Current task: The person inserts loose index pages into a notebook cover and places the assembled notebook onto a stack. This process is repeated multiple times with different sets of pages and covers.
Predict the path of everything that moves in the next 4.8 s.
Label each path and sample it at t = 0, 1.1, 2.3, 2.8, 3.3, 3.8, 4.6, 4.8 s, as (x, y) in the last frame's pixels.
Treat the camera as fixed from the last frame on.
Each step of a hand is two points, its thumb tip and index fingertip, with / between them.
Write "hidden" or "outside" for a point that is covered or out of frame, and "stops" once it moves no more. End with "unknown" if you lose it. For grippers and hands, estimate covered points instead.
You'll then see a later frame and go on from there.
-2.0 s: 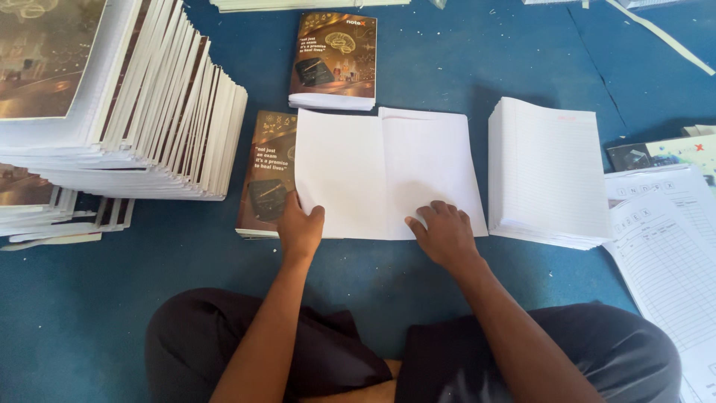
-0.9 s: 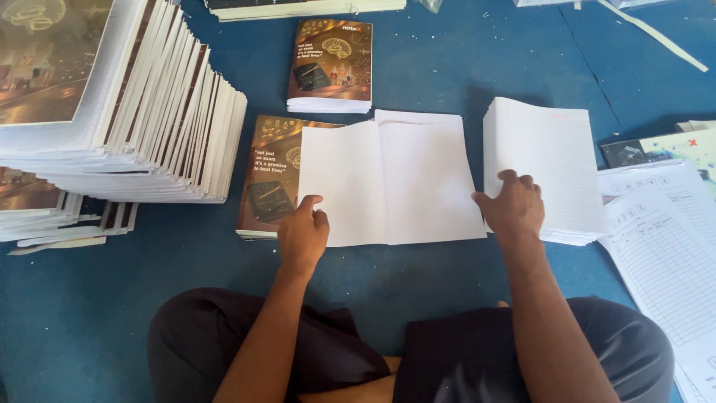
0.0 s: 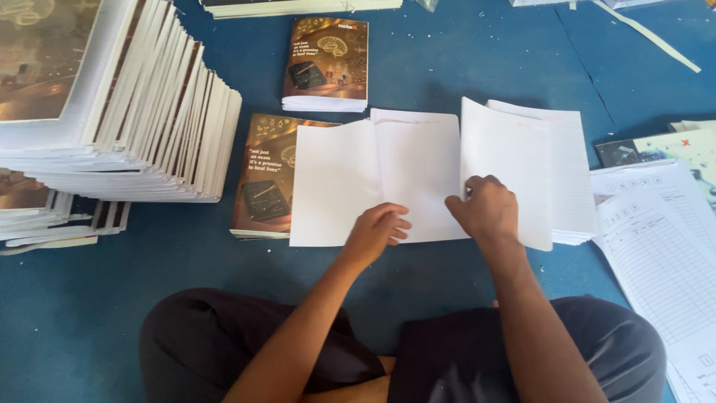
folded white index sheet: (378, 182) (378, 182) (374, 185) (369, 188) (362, 179) (408, 182) (392, 183) (390, 184)
bundle of ruled pages: (507, 171) (483, 176) (434, 162) (427, 169) (424, 173) (449, 153) hidden hidden
left hand: (394, 211)/(406, 212) (436, 204)/(436, 192) (321, 226)/(283, 208) (304, 220)/(287, 200) (324, 188)/(353, 199) (378, 227)/(368, 208) (347, 200)/(333, 178) (345, 198)/(335, 180)
right hand: (453, 200)/(469, 194) (509, 187)/(532, 201) (460, 187)/(470, 171) (453, 192)/(464, 178) (450, 195)/(460, 184) (446, 196)/(451, 187) (420, 192)/(420, 187) (418, 200)/(420, 188)

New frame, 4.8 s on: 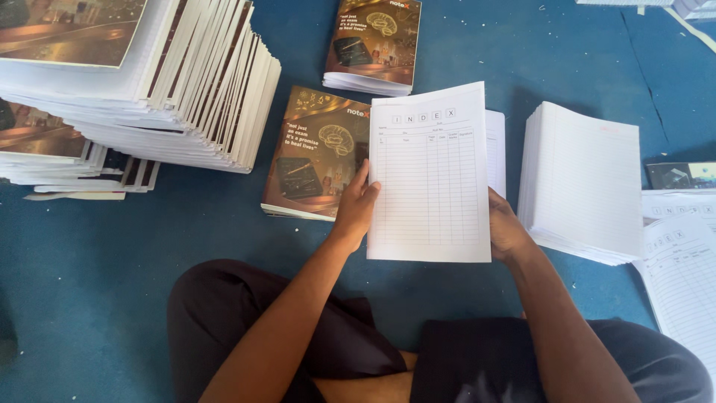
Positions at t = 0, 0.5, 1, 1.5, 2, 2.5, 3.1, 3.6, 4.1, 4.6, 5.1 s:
folded white index sheet: (428, 175) (425, 174) (424, 173) (423, 174) (421, 176) (411, 176) (423, 187) (419, 178) (429, 174) (445, 173) (448, 174)
left hand: (379, 184)/(368, 163) (376, 183)/(365, 161) (374, 181)/(364, 158) (373, 181)/(382, 180) (384, 181)/(388, 178) (384, 179)/(394, 176) (386, 185)/(394, 181) (378, 184)/(384, 179) (361, 187)/(357, 190) (325, 217)/(330, 199) (327, 202)/(325, 199)
right hand: (458, 196)/(458, 183) (458, 199)/(455, 186) (460, 201)/(457, 187) (464, 192)/(454, 189) (455, 196)/(448, 195) (486, 177)/(444, 201) (458, 188)/(456, 191) (441, 207)/(448, 189) (454, 209)/(457, 187) (464, 204)/(468, 184) (465, 202)/(469, 184)

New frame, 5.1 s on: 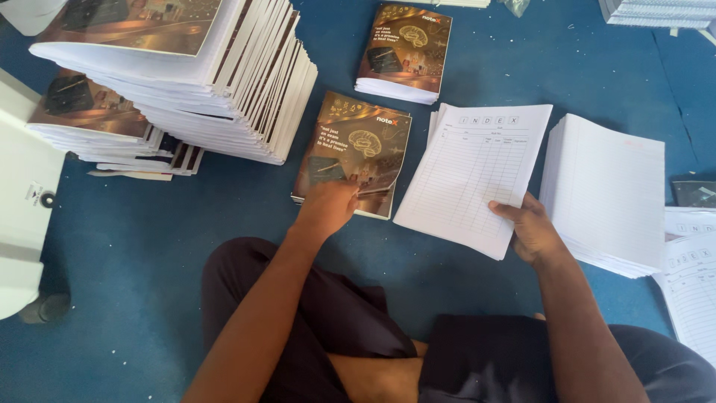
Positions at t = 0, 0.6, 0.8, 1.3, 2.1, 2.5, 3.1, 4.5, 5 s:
folded white index sheet: (474, 177) (496, 169) (495, 171) (452, 184) (451, 173) (465, 151) hidden hidden hidden
brown noteX notebook cover: (354, 154) (356, 153) (361, 167) (373, 157) (376, 162) (385, 167) (405, 180) (416, 180) (409, 177)
left hand: (356, 197)/(354, 195) (366, 213)/(353, 197) (373, 206)/(358, 196) (396, 212)/(382, 190) (329, 158)/(324, 153) (339, 154)/(342, 142) (352, 157)/(359, 145) (362, 160)/(366, 146) (362, 163)/(370, 158)
right hand: (490, 204)/(494, 189) (501, 195)/(513, 184) (499, 198)/(515, 182) (449, 208)/(451, 196) (437, 212)/(434, 194) (439, 218)/(436, 193) (439, 222)/(438, 199) (448, 226)/(458, 210) (445, 219)/(443, 204)

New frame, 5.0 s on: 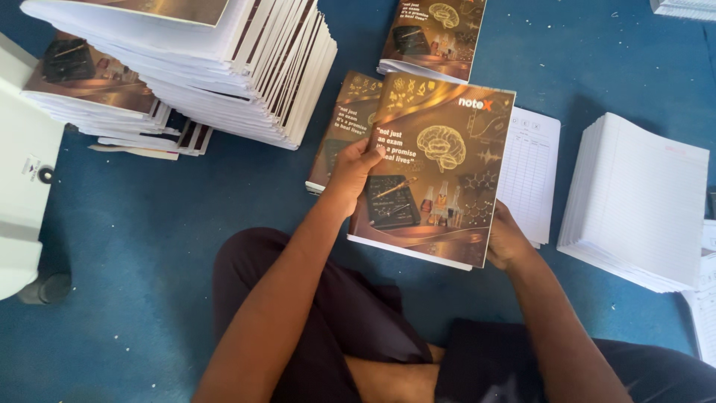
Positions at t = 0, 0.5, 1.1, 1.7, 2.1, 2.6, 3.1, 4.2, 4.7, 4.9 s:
brown noteX notebook cover: (433, 169) (424, 150) (429, 147) (417, 124) (449, 86) (462, 2) outside (442, 16) stops
left hand: (383, 150)/(391, 146) (372, 137)/(379, 132) (389, 156)/(384, 127) (383, 139)/(375, 110) (363, 113)/(371, 116) (376, 120)/(380, 125) (381, 123)/(387, 130) (381, 127)/(390, 137) (377, 136)/(386, 145) (386, 141)/(395, 143)
right hand: (465, 214)/(462, 198) (476, 196)/(466, 185) (475, 196)/(469, 185) (455, 204)/(451, 190) (479, 169)/(482, 161) (489, 78)/(488, 69) (472, 62)/(471, 54) (467, 72)/(490, 71) (480, 92)/(505, 74) (484, 118)/(508, 101)

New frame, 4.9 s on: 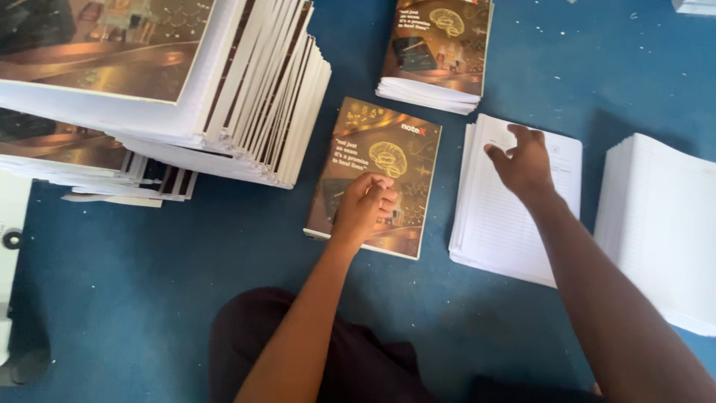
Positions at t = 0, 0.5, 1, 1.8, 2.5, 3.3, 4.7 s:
folded white index sheet: (509, 207) (509, 207) (509, 207) (517, 203) (505, 209) (486, 207) (472, 218)
left hand: (382, 185)/(392, 186) (441, 264)/(466, 238) (438, 285)/(462, 257) (440, 292)/(461, 260) (432, 226)/(431, 219) (403, 223)/(401, 207) (380, 224)/(378, 222)
right hand: (487, 148)/(512, 127) (508, 233)/(544, 210) (506, 267)/(557, 255) (504, 259)/(543, 253) (467, 257)/(495, 218) (449, 268)/(468, 228) (523, 256)/(526, 255)

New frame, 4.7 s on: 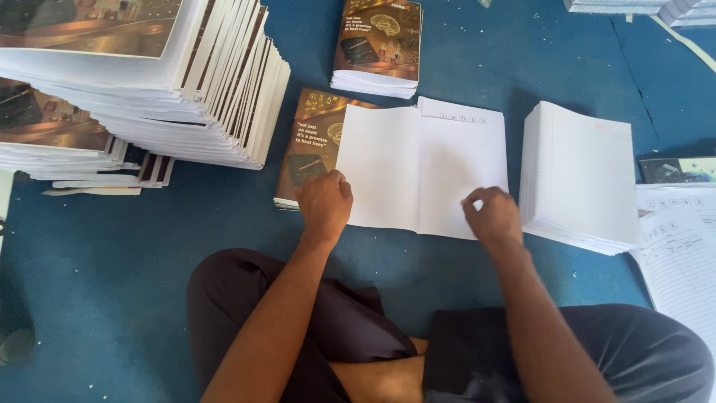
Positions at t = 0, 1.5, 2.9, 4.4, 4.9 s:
bundle of ruled pages: (585, 172) (551, 169) (518, 146) (471, 157) (467, 160)
left hand: (343, 182)/(342, 182) (480, 185)/(483, 197) (462, 175)/(463, 169) (354, 201)/(323, 181) (343, 194)/(329, 171)
right hand: (467, 204)/(470, 204) (498, 195)/(513, 186) (543, 171)/(542, 163) (496, 184)/(502, 172) (493, 185)/(501, 174)

